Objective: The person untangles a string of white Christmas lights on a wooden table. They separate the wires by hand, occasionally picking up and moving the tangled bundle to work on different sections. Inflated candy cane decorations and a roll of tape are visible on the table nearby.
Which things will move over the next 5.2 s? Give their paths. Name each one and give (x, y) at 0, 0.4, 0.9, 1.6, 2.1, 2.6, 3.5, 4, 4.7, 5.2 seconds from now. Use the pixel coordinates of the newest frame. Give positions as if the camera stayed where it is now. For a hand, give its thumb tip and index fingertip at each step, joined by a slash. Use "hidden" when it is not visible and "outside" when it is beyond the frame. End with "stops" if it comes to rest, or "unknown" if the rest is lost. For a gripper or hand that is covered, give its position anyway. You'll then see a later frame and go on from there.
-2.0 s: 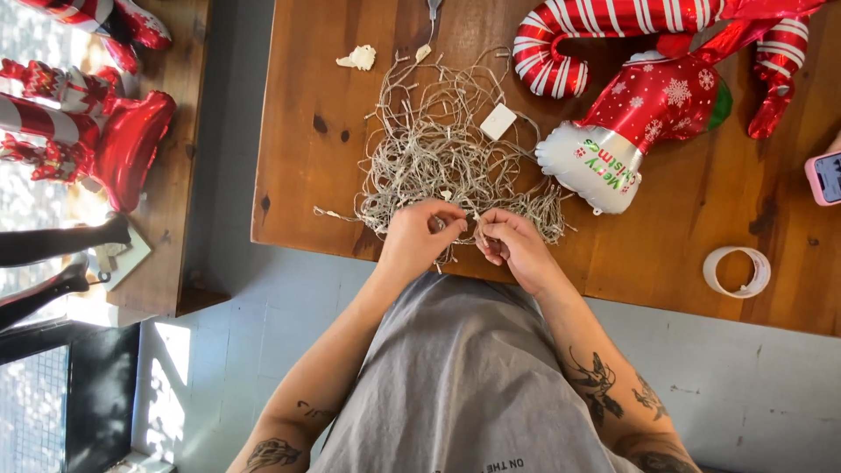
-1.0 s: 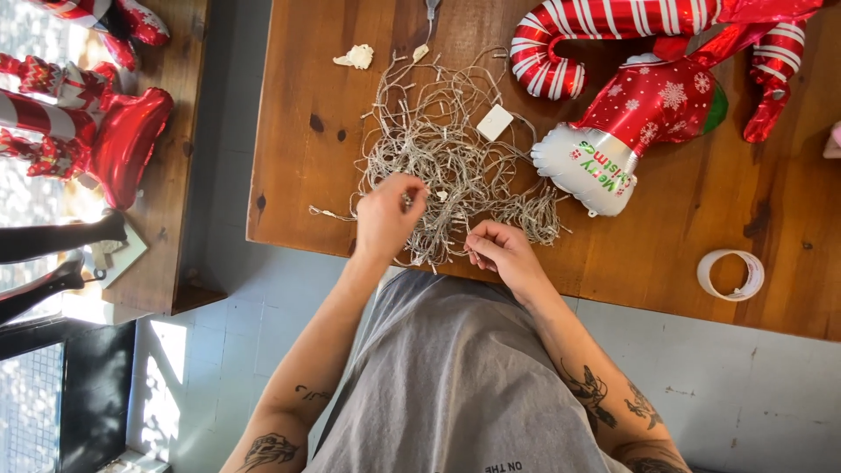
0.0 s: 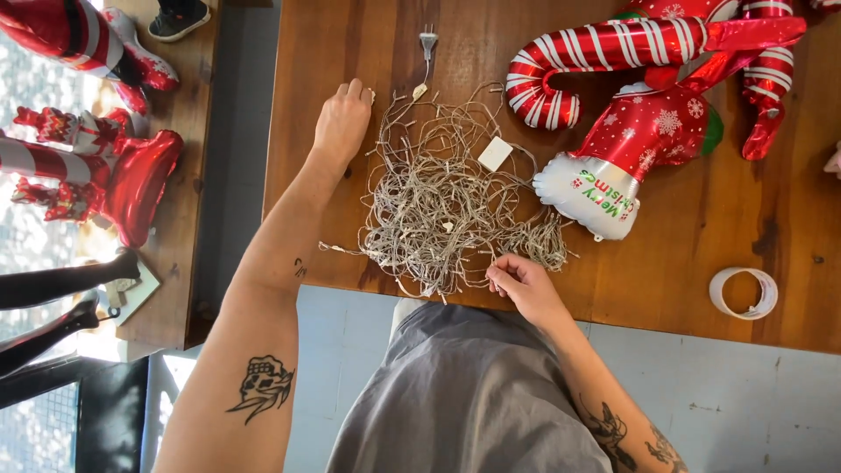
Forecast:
tangled white string lights: (436, 204) (435, 205) (446, 206) (436, 204) (435, 207) (443, 208) (427, 213) (380, 227) (418, 220) (410, 216)
small piece of cream masking tape: (448, 226) (448, 226) (448, 226) (448, 226) (448, 226) (448, 226) (448, 226) (376, 205) (353, 176) (447, 212)
left hand: (350, 107)/(362, 103) (346, 110)/(359, 108) (390, 229)/(399, 219) (375, 267)/(380, 245) (344, 240)/(348, 228) (399, 269)/(402, 258) (373, 246)/(376, 243) (353, 219)/(353, 216) (341, 190)/(353, 180) (438, 224)/(440, 220)
right hand: (490, 270)/(491, 283) (493, 277)/(497, 285) (494, 269)/(486, 265) (467, 246)/(457, 232) (505, 231)/(495, 231) (510, 220)/(510, 221) (479, 233)/(473, 229) (378, 235)/(379, 214) (491, 186)/(469, 175) (460, 226)/(453, 192)

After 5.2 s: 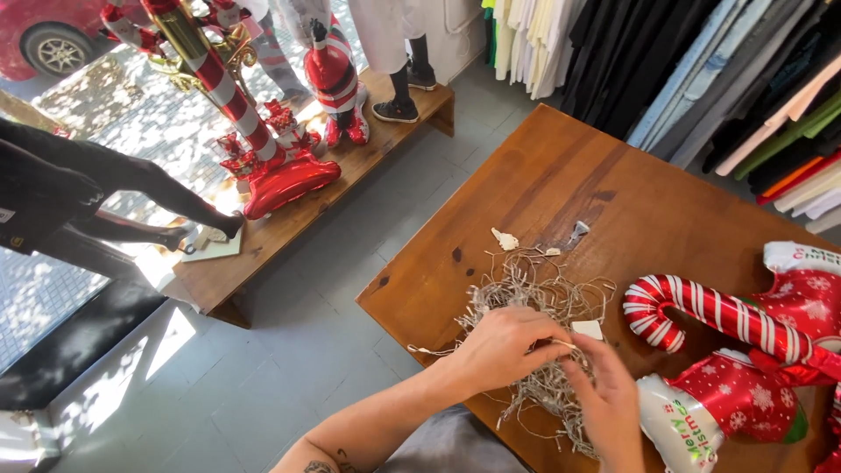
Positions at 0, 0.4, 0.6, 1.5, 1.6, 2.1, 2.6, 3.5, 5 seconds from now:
tangled white string lights: (536, 328) (528, 327) (526, 321) (550, 319) (552, 320) (554, 319) (555, 318) (537, 319) (550, 320)
small piece of cream masking tape: (562, 344) (551, 351) (542, 347) (530, 348) (530, 350) (527, 347) (526, 347) stops
left hand: (567, 346)/(565, 344) (550, 349)/(542, 347) (539, 347)/(539, 343) (536, 350)/(537, 344) (536, 350)/(537, 345) (532, 350)/(533, 349) (531, 345)/(530, 344) (527, 337)/(525, 339) (527, 337)/(525, 338)
right hand: (566, 361)/(571, 334) (559, 358)/(555, 356) (551, 354)/(551, 350) (541, 350)/(540, 346) (540, 351)/(540, 347) (543, 351)/(540, 341) (541, 348)/(537, 338) (528, 345)/(529, 343) (527, 344)/(534, 338)

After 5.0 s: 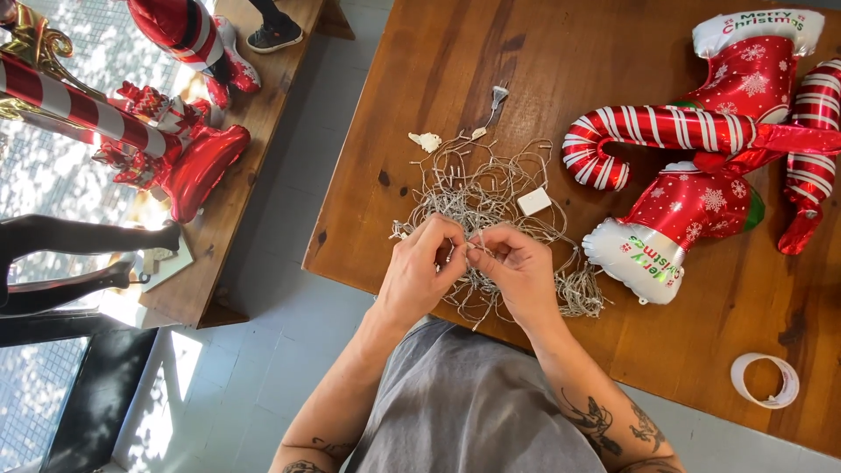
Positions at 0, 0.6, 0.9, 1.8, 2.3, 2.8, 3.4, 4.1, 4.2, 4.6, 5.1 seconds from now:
small piece of cream masking tape: (468, 246) (468, 245) (469, 247) (459, 244) (462, 245) (437, 242) (459, 251) (464, 255) (463, 256) (469, 248) (465, 254)
left hand: (460, 245)/(457, 247) (462, 246)/(459, 249) (463, 246)/(459, 250) (448, 245)/(443, 247) (465, 250)/(459, 231) (447, 247)/(442, 241) (451, 253)/(451, 259) (462, 265)/(469, 264) (464, 262)/(467, 261) (472, 244)/(473, 256) (458, 261)/(454, 249)
right hand: (466, 250)/(471, 241) (467, 247)/(472, 242) (467, 249)/(479, 245) (461, 249)/(468, 240) (465, 250)/(470, 241) (476, 250)/(472, 237) (465, 256)/(466, 255) (476, 249)/(473, 257) (476, 252)/(472, 262) (479, 260)/(475, 276) (479, 265)/(474, 265)

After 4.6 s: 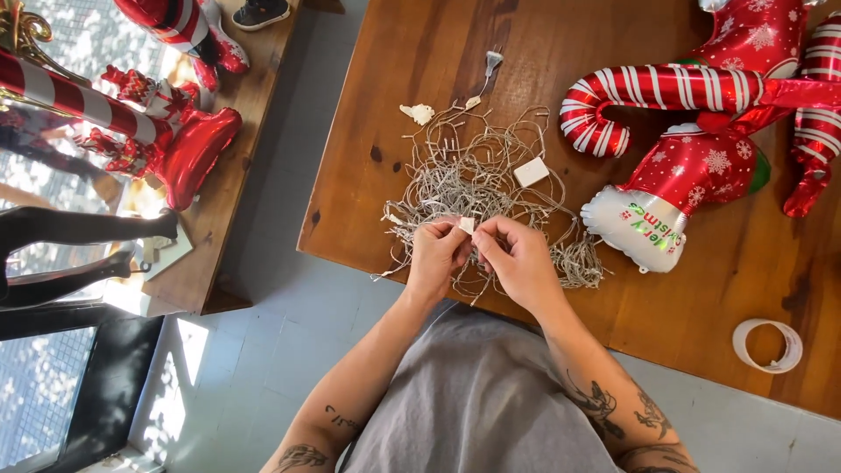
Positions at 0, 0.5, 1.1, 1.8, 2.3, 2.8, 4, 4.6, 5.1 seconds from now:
small piece of cream masking tape: (467, 225) (461, 230) (468, 258) (448, 231) (450, 242) (451, 234) (446, 242) stops
left hand: (470, 221)/(470, 233) (455, 238)/(450, 225) (460, 249)/(469, 254) (451, 239)/(449, 232) (446, 234)/(451, 232) (429, 223)/(425, 212) (443, 246)/(444, 248) (440, 243)/(446, 245) (442, 245)/(453, 239)
right hand: (476, 236)/(472, 253) (476, 241)/(471, 241) (473, 237)/(477, 254) (457, 242)/(456, 228) (460, 233)/(458, 234) (462, 233)/(461, 227) (449, 245)/(451, 247) (452, 244)/(452, 246) (455, 247)/(460, 252)

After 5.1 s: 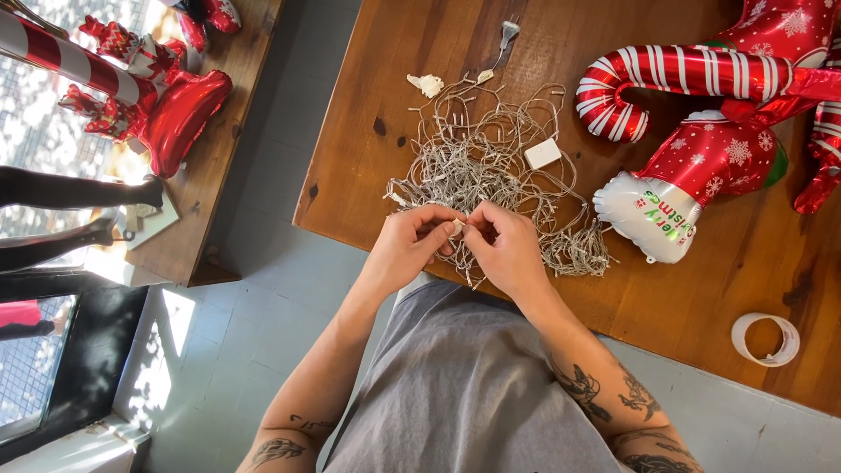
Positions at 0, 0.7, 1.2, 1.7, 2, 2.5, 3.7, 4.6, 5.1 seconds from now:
tangled white string lights: (476, 177) (474, 179) (460, 180) (452, 177) (449, 175) (454, 175) (473, 175) stops
left hand: (451, 226)/(462, 221) (455, 228)/(453, 224) (450, 213)/(449, 229) (448, 230)/(447, 234) (438, 239)/(432, 251) (453, 236)/(449, 242) (451, 217)/(453, 212) (461, 212)/(459, 211) (456, 216)/(466, 212)

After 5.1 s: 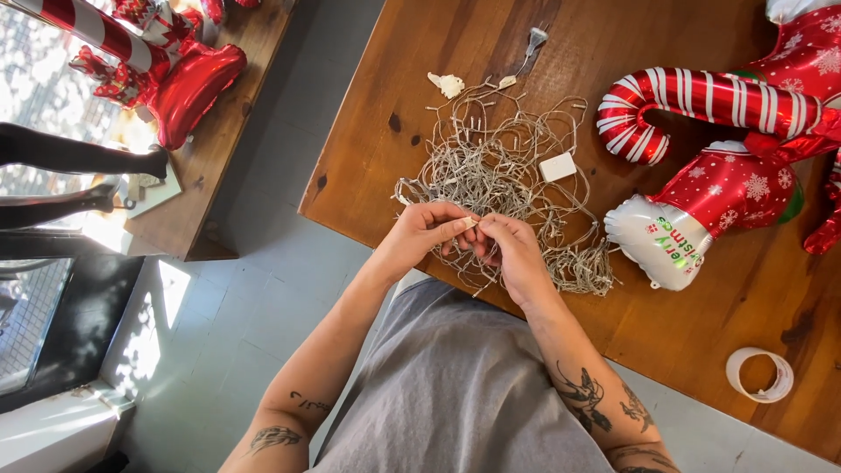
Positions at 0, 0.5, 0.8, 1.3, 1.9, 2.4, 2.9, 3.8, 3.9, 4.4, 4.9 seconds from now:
tangled white string lights: (486, 181) (485, 181) (484, 180) (477, 187) (456, 207) (456, 207) (456, 207) (456, 207) (456, 207) (481, 200) (462, 188)
small piece of cream masking tape: (470, 221) (458, 209) (459, 210) (392, 177) (404, 195) (441, 195) (448, 90) (441, 94) stops
left hand: (467, 223)/(477, 220) (477, 220)/(477, 213) (467, 218)/(466, 210) (396, 186)/(399, 170) (412, 199)/(417, 191) (426, 215)/(421, 202) (358, 218)/(360, 198) (361, 217)/(373, 210) (373, 218)/(385, 213) (437, 240)/(446, 241) (449, 224)/(454, 221)
right hand: (481, 223)/(480, 240) (473, 220)/(465, 238) (477, 220)/(474, 240) (488, 222)/(487, 242) (495, 234)/(497, 212) (461, 195)/(461, 186) (448, 97)/(450, 91) (470, 123)/(467, 113) (478, 143)/(475, 137) (490, 238)/(492, 237) (452, 237)/(455, 232)

